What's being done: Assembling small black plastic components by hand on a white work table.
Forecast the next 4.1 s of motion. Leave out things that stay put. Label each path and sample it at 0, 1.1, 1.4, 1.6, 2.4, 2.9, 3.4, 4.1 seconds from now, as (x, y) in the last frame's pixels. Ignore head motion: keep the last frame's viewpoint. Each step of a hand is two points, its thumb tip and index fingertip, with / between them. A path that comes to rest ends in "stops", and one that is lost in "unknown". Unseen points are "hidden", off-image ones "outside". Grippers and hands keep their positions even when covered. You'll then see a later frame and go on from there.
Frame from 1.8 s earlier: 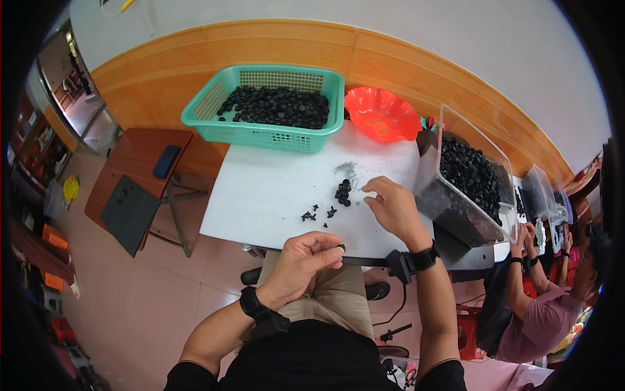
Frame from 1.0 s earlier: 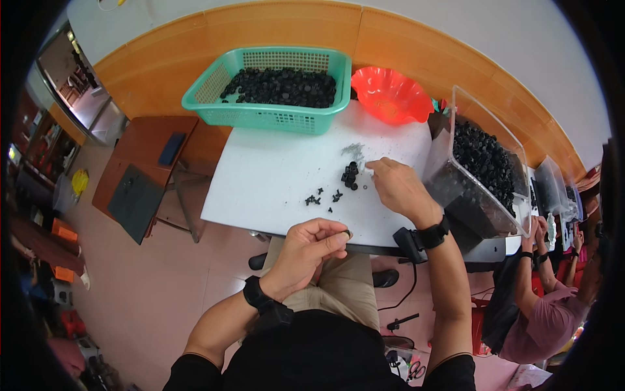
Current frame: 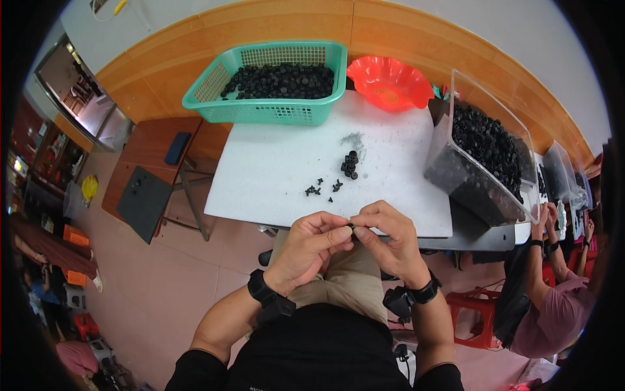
small black plastic stem piece: (352, 227) (356, 230) (357, 228) (360, 227) (360, 231) (361, 232) (364, 230) (387, 218)
left hand: (342, 230)/(346, 223) (348, 227)/(357, 211) (348, 226)/(358, 216) (349, 224)/(360, 215) (349, 227)/(358, 220) (350, 227)/(356, 222) (356, 226)/(360, 220) (339, 176)/(341, 163)
right hand: (357, 234)/(354, 219) (357, 240)/(354, 212) (357, 237)/(359, 210) (359, 234)/(362, 214) (361, 237)/(365, 225) (358, 238)/(367, 226) (363, 237)/(370, 225) (383, 223)/(390, 215)

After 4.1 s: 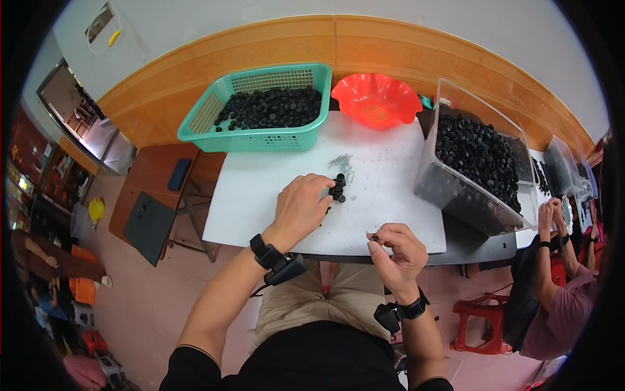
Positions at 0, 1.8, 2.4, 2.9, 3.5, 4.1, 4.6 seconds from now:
small black plastic stem piece: (375, 239) (351, 236) (348, 236) (346, 245) (338, 247) (341, 247) (343, 250)
round black plastic cap: hidden (326, 223) (339, 239) (333, 235) (333, 240) (336, 243) (339, 246)
left hand: (329, 198)/(330, 185) (317, 228)/(323, 218) (327, 241)/(334, 236) (318, 235)/(328, 231) (318, 240)/(329, 236) (322, 245)/(330, 239) (326, 249)/(333, 242)
right hand: (372, 243)/(377, 235) (348, 242)/(353, 232) (347, 240)/(353, 229) (344, 249)/(350, 238) (338, 251)/(340, 240) (339, 256)/(344, 244) (341, 258)/(347, 246)

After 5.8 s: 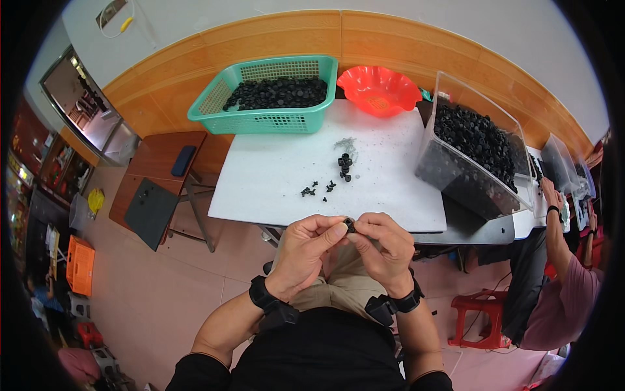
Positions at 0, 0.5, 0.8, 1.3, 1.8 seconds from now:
round black plastic cap: (349, 224) (349, 225) (350, 228) (353, 232) (357, 236)
left hand: (338, 228)/(345, 221) (340, 232)/(345, 224) (342, 233)/(346, 224) (343, 235)/(351, 228) (345, 240)/(350, 236)
right hand: (351, 234)/(358, 225) (351, 235)/(358, 227) (355, 234)/(362, 227) (354, 240)/(360, 233) (355, 244)/(364, 239)

